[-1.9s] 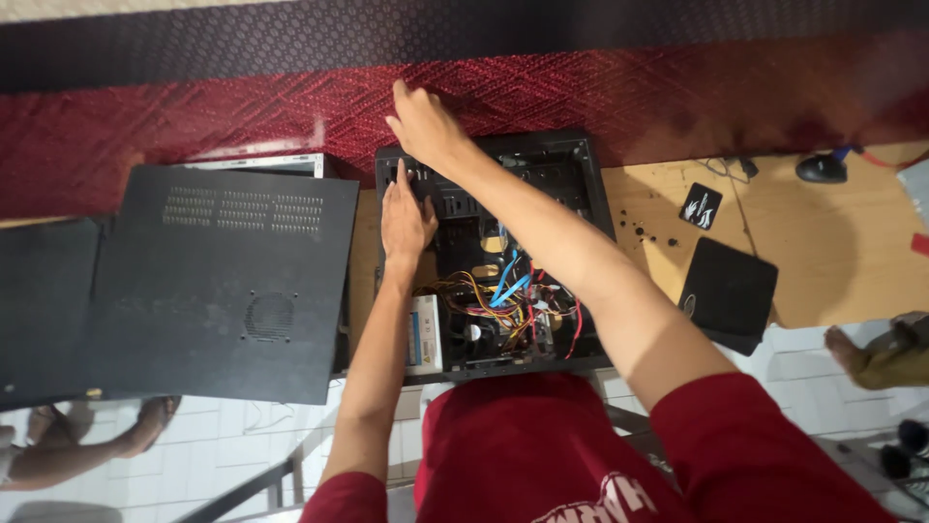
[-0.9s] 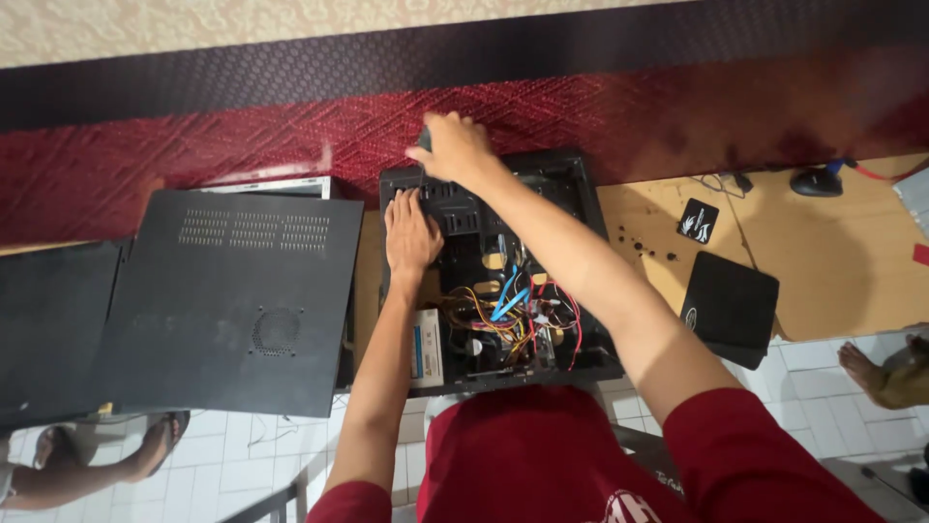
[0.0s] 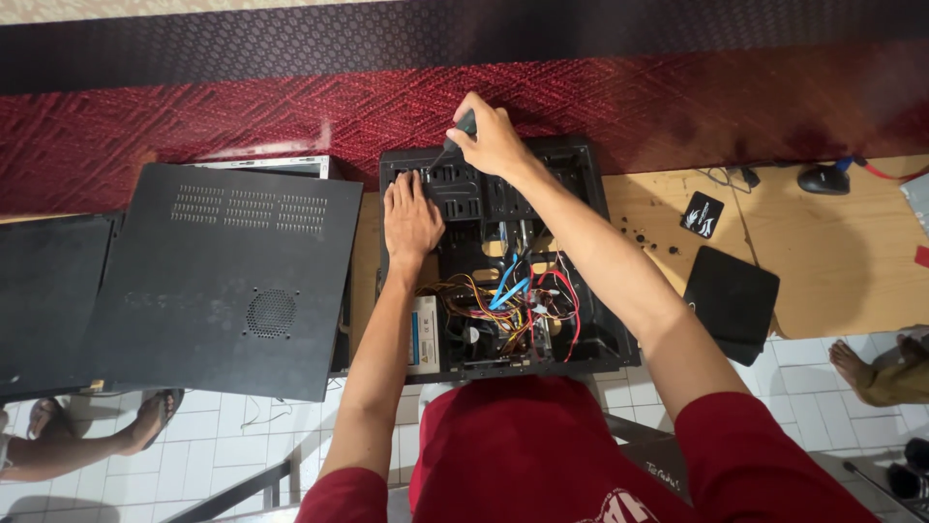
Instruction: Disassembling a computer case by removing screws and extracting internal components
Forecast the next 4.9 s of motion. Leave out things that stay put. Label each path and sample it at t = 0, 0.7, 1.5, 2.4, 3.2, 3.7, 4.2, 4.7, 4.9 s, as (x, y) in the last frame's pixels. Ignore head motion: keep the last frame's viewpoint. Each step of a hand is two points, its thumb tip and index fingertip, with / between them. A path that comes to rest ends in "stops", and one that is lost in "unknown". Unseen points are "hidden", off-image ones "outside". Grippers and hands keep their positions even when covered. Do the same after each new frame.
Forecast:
screwdriver with dark green handle: (454, 139) (455, 135) (427, 136) (429, 137) (423, 138) (430, 133) (428, 128) (435, 137) (432, 140)
left hand: (431, 203)/(415, 171) (432, 201)/(416, 170) (432, 202)/(418, 170) (390, 201)/(397, 165) (403, 195)/(409, 168) (412, 178)/(414, 171) (430, 181)/(424, 167) (430, 170)/(428, 169) (429, 172)/(426, 170)
right hand: (449, 131)/(457, 124) (449, 130)/(458, 121) (412, 119)/(429, 125) (407, 124)/(424, 114) (414, 126)/(414, 125) (412, 138)/(422, 115) (413, 134)/(418, 101) (457, 137)/(431, 138) (429, 130)/(444, 140)

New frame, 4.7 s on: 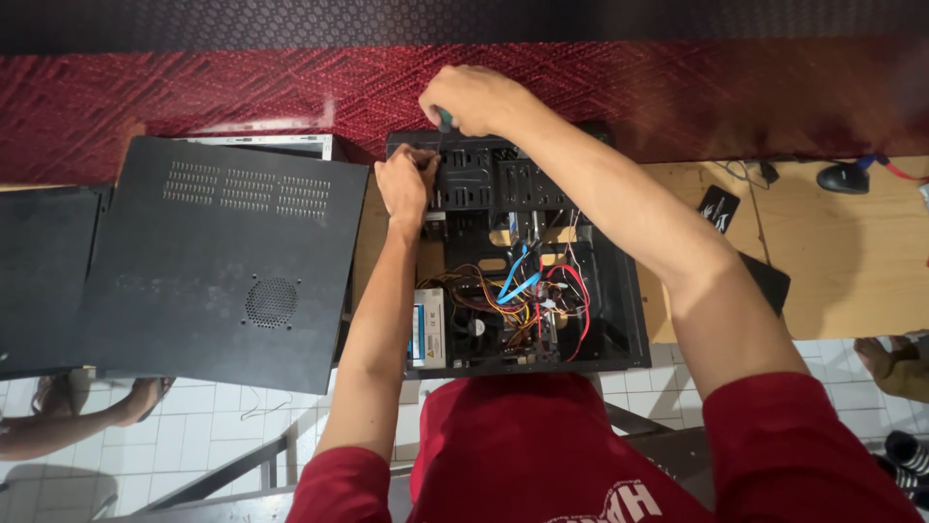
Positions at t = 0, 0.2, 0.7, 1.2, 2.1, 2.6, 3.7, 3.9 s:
screwdriver with dark green handle: (444, 125) (442, 129) (539, 150) (578, 181) (574, 182) stops
right hand: (468, 125)/(441, 126) (439, 118)/(455, 130) (555, 160)/(561, 155) (582, 196)/(592, 201) stops

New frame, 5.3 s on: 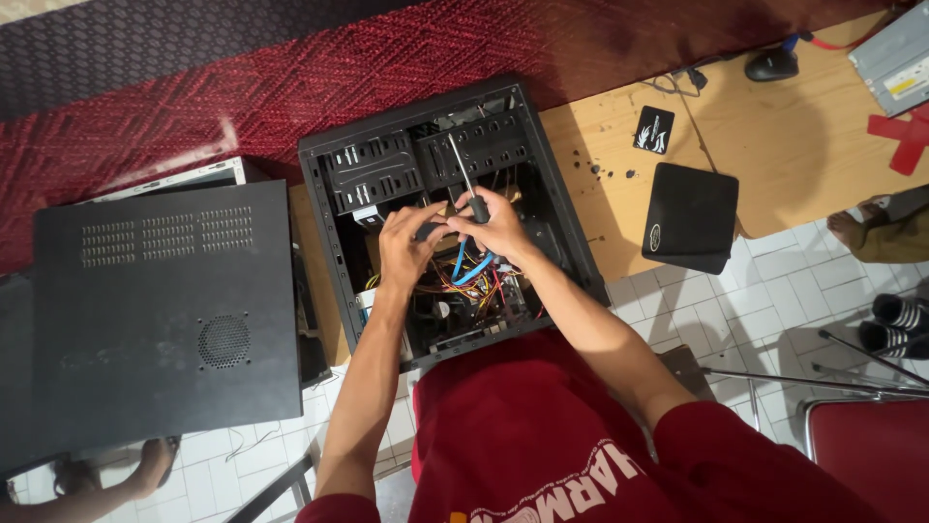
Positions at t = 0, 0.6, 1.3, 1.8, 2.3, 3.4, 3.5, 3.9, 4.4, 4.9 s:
screwdriver with dark green handle: (470, 189) (469, 189) (440, 217) (442, 220) (447, 228) (466, 194) (463, 193) (462, 193) (468, 192) (472, 194)
small metal screw: hidden hidden (394, 197) (396, 202) (397, 221) (403, 216) (402, 213) (400, 210) (405, 215) (410, 221)
left hand: (450, 227)/(443, 208) (449, 225)/(447, 210) (386, 202)/(373, 185) (392, 202)/(380, 187) (404, 218)/(400, 204) (404, 218)/(397, 206) (404, 216)/(395, 204) (403, 219)/(392, 202) (411, 223)/(398, 194) (414, 227)/(403, 193)
right hand: (450, 223)/(457, 206) (450, 222)/(459, 208) (449, 226)/(436, 214) (449, 231)/(434, 217) (456, 243)/(442, 231) (487, 191)/(496, 169) (483, 193)/(496, 170) (484, 191)/(497, 168) (489, 186)/(502, 164) (491, 184)/(502, 163)

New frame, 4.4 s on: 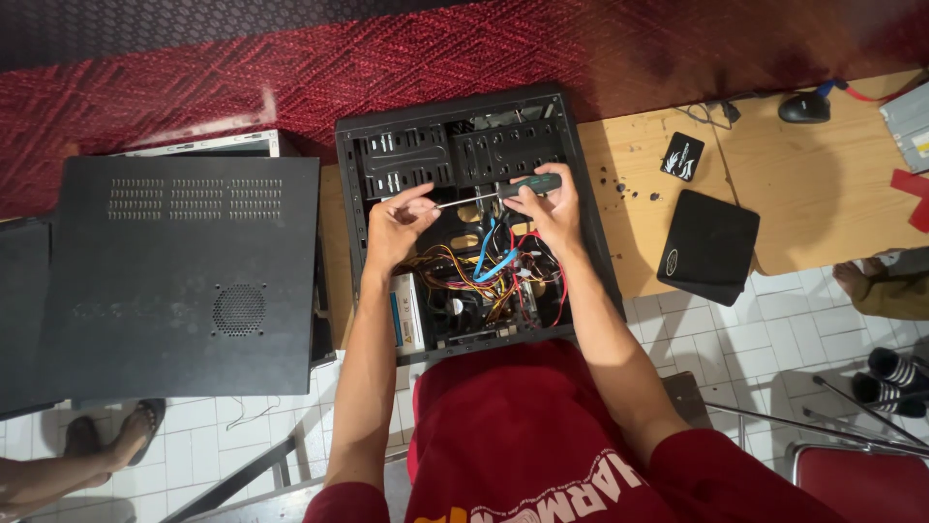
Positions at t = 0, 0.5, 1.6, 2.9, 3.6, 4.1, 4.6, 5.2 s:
screwdriver with dark green handle: (502, 192) (505, 194) (459, 115) (397, 90) (373, 105) (457, 121) (489, 135) (535, 138)
small metal screw: (437, 206) (441, 213) (400, 140) (376, 134) hidden hidden hidden hidden
left hand: (442, 215)/(433, 185) (445, 219)/(439, 184) (413, 207)/(410, 186) (407, 205)/(410, 185) (407, 205)/(411, 185) (411, 192)/(367, 153) (431, 192)/(418, 161) (438, 170)/(435, 169)
right hand: (525, 188)/(540, 168) (526, 186)/(540, 167) (478, 101)/(498, 72) (394, 82)/(389, 33) (373, 111)/(340, 84) (473, 110)/(485, 68) (512, 125)/(528, 92) (566, 130)/(584, 112)

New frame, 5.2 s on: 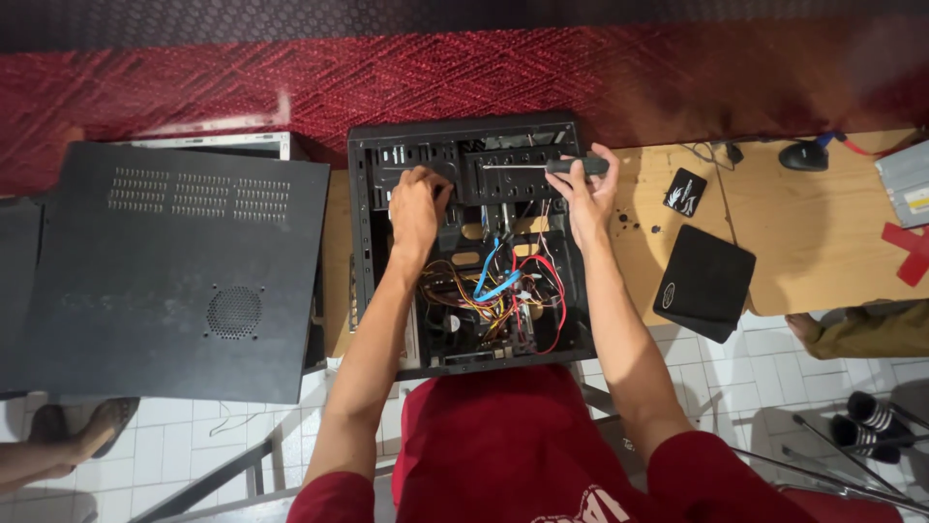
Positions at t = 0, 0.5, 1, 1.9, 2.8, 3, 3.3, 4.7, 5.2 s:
screwdriver with dark green handle: (549, 166) (540, 174) (513, 187) (509, 190) (502, 187) (502, 185) (506, 181) (511, 183) (450, 115)
small metal screw: hidden hidden (441, 195) (445, 197) (440, 190) (438, 189) (443, 187) (446, 191) (400, 148)
left hand: (450, 188)/(447, 186) (437, 187)/(427, 175) (443, 198)/(431, 180) (447, 201)/(436, 186) (450, 195)/(434, 171) (449, 193)/(437, 172) (451, 190)/(440, 169) (460, 207)/(444, 166) (391, 181)/(369, 160)
right hand: (580, 161)/(599, 145) (568, 168)/(587, 154) (542, 184)/(560, 170) (533, 190)/(548, 172) (531, 184)/(543, 169) (530, 183)/(543, 167) (534, 179)/(546, 163) (541, 176)/(552, 162) (461, 101)/(474, 78)

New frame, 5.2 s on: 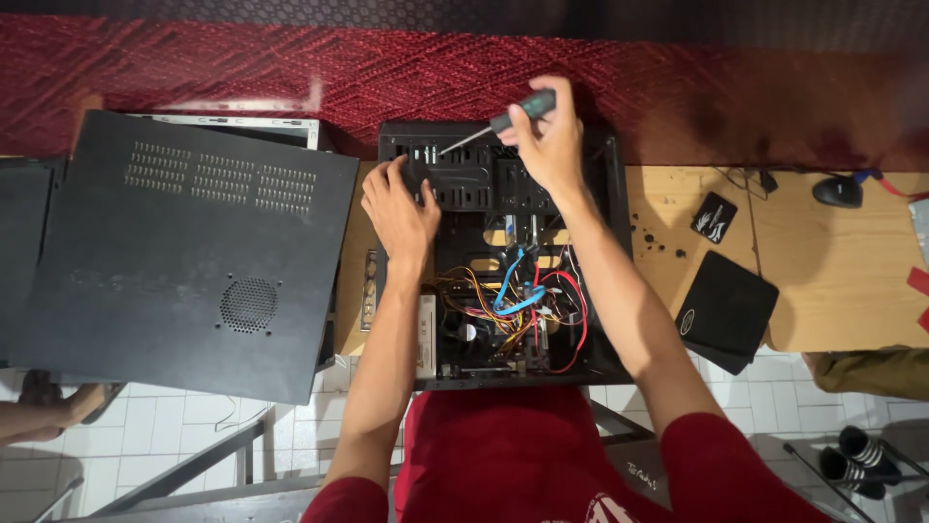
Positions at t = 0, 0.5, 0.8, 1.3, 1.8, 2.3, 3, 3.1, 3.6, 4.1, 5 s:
screwdriver with dark green handle: (498, 123) (473, 108) (470, 105) (469, 107) (471, 106) (458, 103) (438, 114) (435, 116) (420, 123) (418, 122) (436, 108)
right hand: (512, 110)/(529, 87) (477, 90)/(492, 65) (475, 86)/(489, 64) (473, 87)/(488, 68) (473, 88)/(488, 68) (459, 101)/(461, 66) (420, 111)/(409, 95) (429, 134)/(400, 132) (404, 132)/(410, 122) (406, 127)/(399, 125) (437, 111)/(409, 92)

